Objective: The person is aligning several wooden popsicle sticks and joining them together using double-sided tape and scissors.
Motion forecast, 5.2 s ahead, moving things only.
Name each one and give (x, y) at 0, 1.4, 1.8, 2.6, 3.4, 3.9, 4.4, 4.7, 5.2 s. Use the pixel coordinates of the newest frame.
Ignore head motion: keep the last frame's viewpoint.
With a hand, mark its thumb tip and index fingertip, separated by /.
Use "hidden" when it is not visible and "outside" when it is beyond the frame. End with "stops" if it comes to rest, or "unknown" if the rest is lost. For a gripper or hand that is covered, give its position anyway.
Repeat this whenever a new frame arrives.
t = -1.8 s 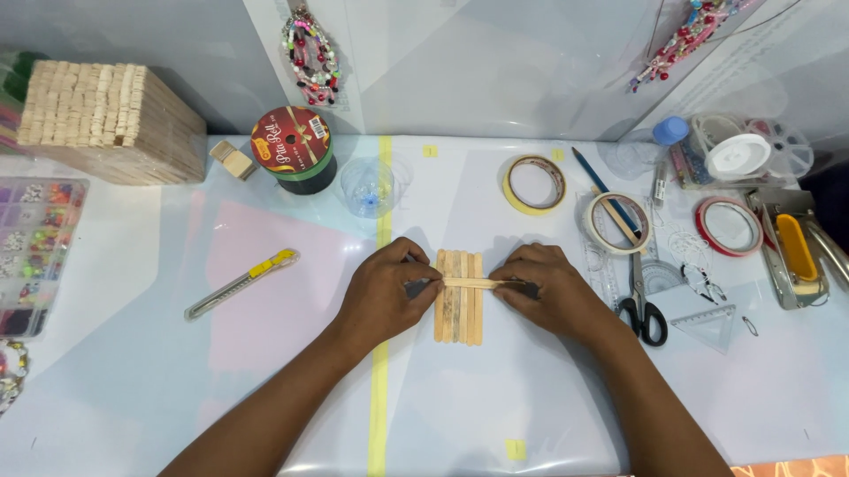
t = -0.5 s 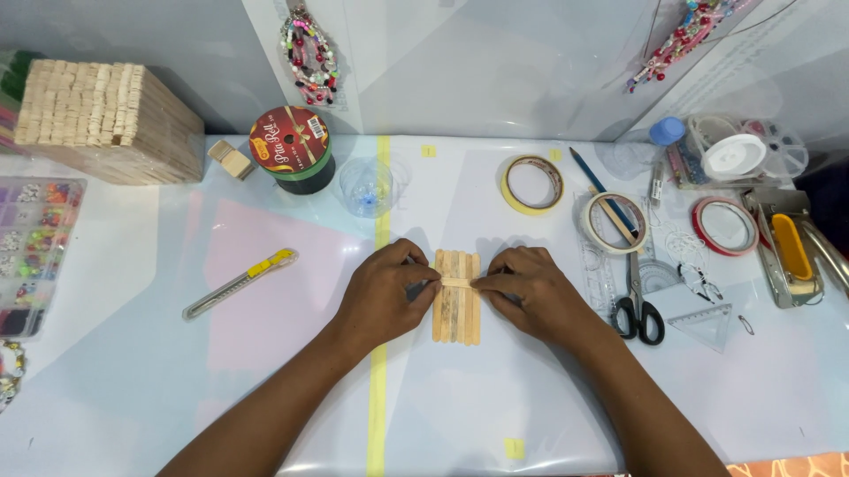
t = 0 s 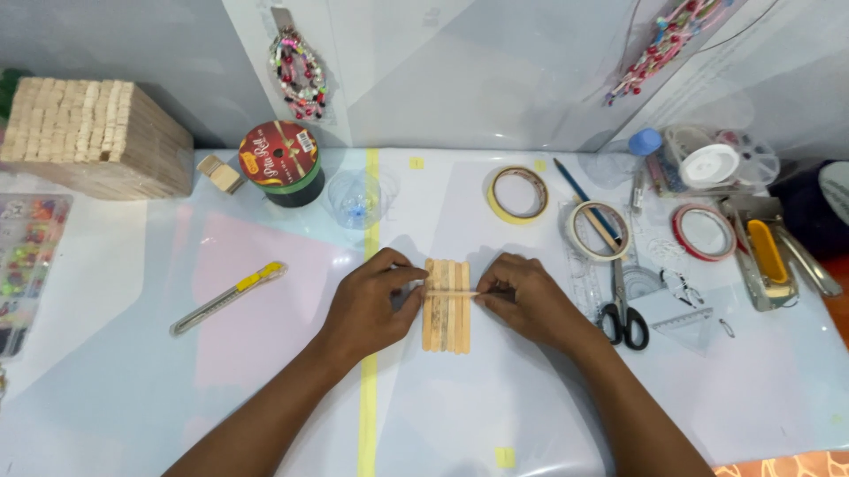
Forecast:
single wooden popsicle stick: (459, 293) (504, 269) (495, 263) (461, 291) (462, 295) (465, 294) (468, 295) (462, 293) (456, 292)
white tape roll: (597, 231) (555, 246) (554, 265) (550, 256) stops
left hand: (420, 290)/(425, 282) (410, 280)/(419, 271) (409, 281)/(417, 271) (435, 294)/(441, 273) (425, 293)/(432, 287) stops
right hand: (477, 299)/(477, 292) (527, 264)/(524, 263) (508, 276)/(515, 272) (483, 292)/(471, 299) (490, 307)/(480, 296) (493, 307)/(485, 289) (590, 257)/(601, 238) (487, 307)/(476, 289) (480, 300)/(473, 291)

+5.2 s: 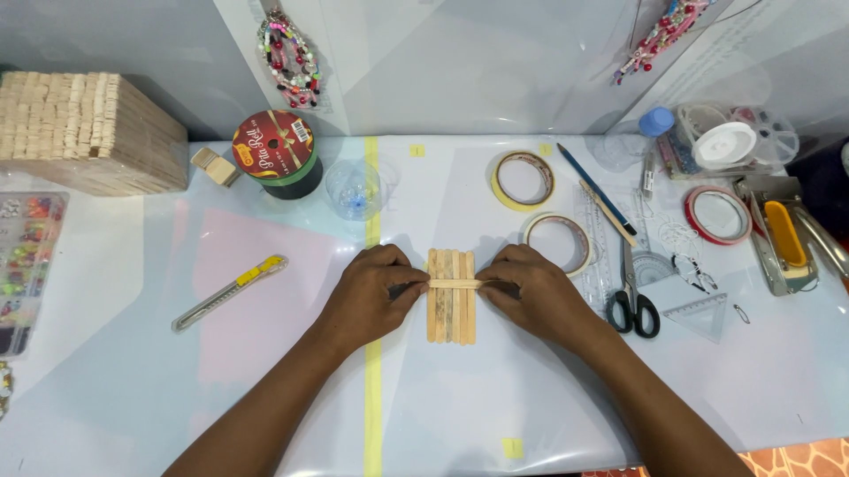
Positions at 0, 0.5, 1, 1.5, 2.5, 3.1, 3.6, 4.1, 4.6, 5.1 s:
single wooden popsicle stick: (459, 284) (458, 283) (461, 280) (460, 295) (440, 273) (438, 266) (440, 266) (452, 279) stops
black-handled scissors: (630, 288) (630, 288) (630, 288) (630, 288) (636, 295) (698, 313) (485, 343) (453, 325) stops
left hand: (419, 285)/(429, 282) (418, 283)/(429, 280) (422, 279)/(429, 267) (452, 300)/(450, 296) (424, 276)/(428, 285) (421, 272)/(427, 276) (424, 274)/(429, 279) (434, 285)/(438, 288) stops
right hand: (484, 291)/(476, 282) (486, 290)/(477, 279) (487, 285)/(480, 276) (466, 299)/(465, 290) (631, 316)/(641, 310) (694, 347)/(687, 324) (487, 391)/(486, 357) (455, 365)/(458, 337) stops

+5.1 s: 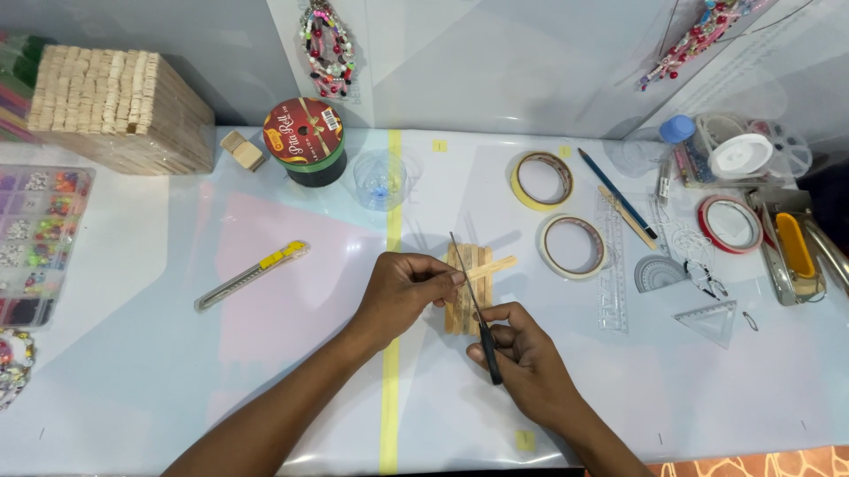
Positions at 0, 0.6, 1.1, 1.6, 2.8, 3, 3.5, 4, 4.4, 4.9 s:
single wooden popsicle stick: (478, 273) (473, 274) (454, 271) (460, 264) (466, 269) (472, 264) (469, 278) stops
black-handled scissors: (478, 310) (474, 312) (512, 301) (644, 303) (636, 306) stops
left hand: (462, 278)/(463, 281) (458, 277)/(460, 283) (455, 272)/(456, 280) (450, 268)/(460, 249) (443, 260)/(447, 232) (439, 258)/(446, 240) (445, 282)/(457, 273) stops
right hand: (472, 350)/(477, 325) (465, 346)/(475, 330) (502, 333)/(511, 310) (618, 320)/(651, 320) (492, 277)/(485, 272) (501, 279)/(491, 272) (490, 280)/(483, 275) stops

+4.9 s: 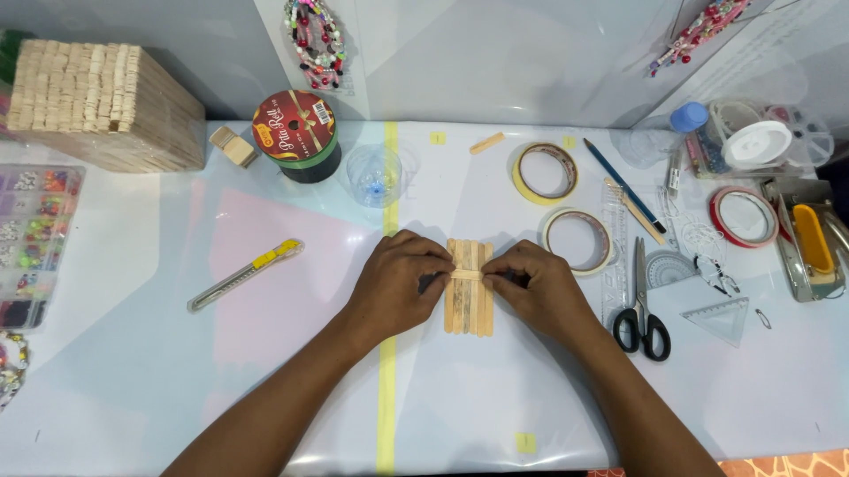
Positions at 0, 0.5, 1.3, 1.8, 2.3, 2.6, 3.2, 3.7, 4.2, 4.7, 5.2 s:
single wooden popsicle stick: (466, 274) (468, 275) (467, 275) (478, 293) (462, 278) (463, 270) (468, 277) (467, 288) (470, 293) (464, 288) (467, 298)
black-handled scissors: (639, 303) (639, 303) (639, 303) (639, 303) (641, 306) (646, 307) (529, 325) (486, 316) (489, 317) (544, 290) (523, 280)
left hand: (442, 277)/(453, 271) (443, 277)/(454, 272) (433, 276)/(452, 273) (475, 301)/(485, 297) (460, 271)/(464, 287) (455, 270)/(464, 282) (461, 278)/(468, 279) (465, 282)/(472, 290) (473, 287)/(478, 293) (465, 293)/(482, 281) (475, 310)/(480, 257)
right hand: (492, 281)/(484, 271) (494, 280)/(486, 271) (493, 282)/(490, 273) (493, 301)/(487, 292) (645, 341)/(659, 322) (629, 334)/(655, 322) (517, 365)/(518, 329) (480, 357)/(475, 328) (481, 361)/(479, 334) (518, 327)/(532, 293) (492, 315)/(509, 285)

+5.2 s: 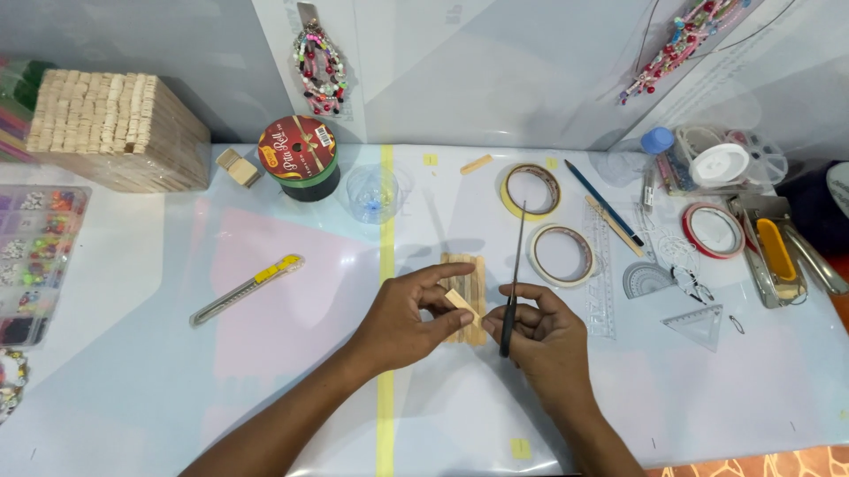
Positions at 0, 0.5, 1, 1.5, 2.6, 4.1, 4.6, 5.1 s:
single wooden popsicle stick: (462, 305) (451, 282) (454, 286) (453, 286) (452, 284) (458, 292) (458, 292) (452, 281)
black-handled scissors: (513, 288) (500, 317) (468, 332) (467, 328) (467, 325) (469, 322) (469, 320) (545, 289)
left hand: (470, 316)/(473, 267) (451, 281)/(448, 274) (454, 285)/(451, 275) (454, 284)/(450, 273) (454, 283)/(450, 272) (459, 286)/(458, 283) (458, 286)/(457, 284) (450, 278)/(448, 278)
right hand: (486, 321)/(501, 293) (487, 347)/(484, 321) (460, 366)/(456, 341) (461, 366)/(456, 340) (458, 364)/(455, 340) (463, 359)/(457, 335) (462, 358)/(458, 336) (528, 323)/(531, 292)

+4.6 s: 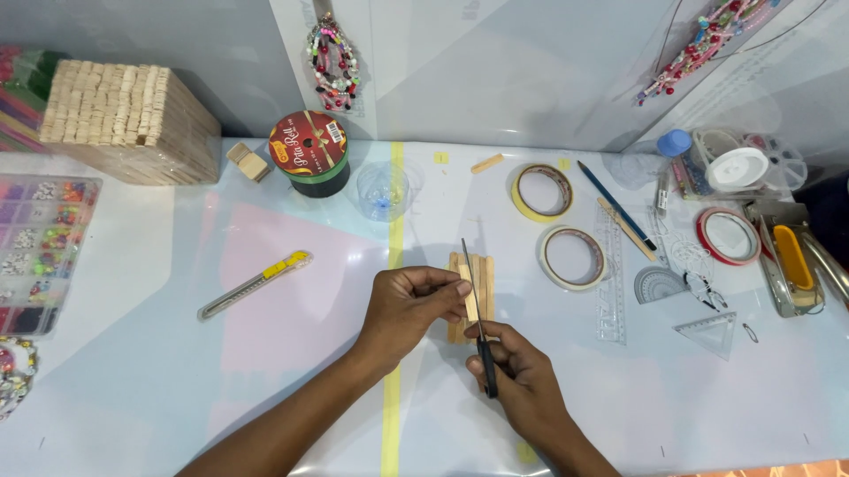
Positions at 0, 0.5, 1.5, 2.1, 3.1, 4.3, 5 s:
single wooden popsicle stick: (468, 293) (463, 282) (465, 284) (462, 283) (464, 285) (453, 273) (450, 263)
black-handled scissors: (479, 322) (558, 293) (486, 328) (483, 326) (484, 328) (562, 294) (595, 332)
left hand: (469, 287)/(468, 285) (461, 279)/(459, 279) (463, 282)/(461, 275) (463, 279)/(458, 273) (464, 280)/(462, 276) (451, 270)/(445, 273) (445, 265)/(435, 254)
right hand: (471, 360)/(467, 337) (539, 326)/(542, 295) (484, 370)/(475, 336) (476, 370)/(470, 336) (482, 370)/(471, 337) (549, 333)/(558, 300) (624, 367)/(603, 341)

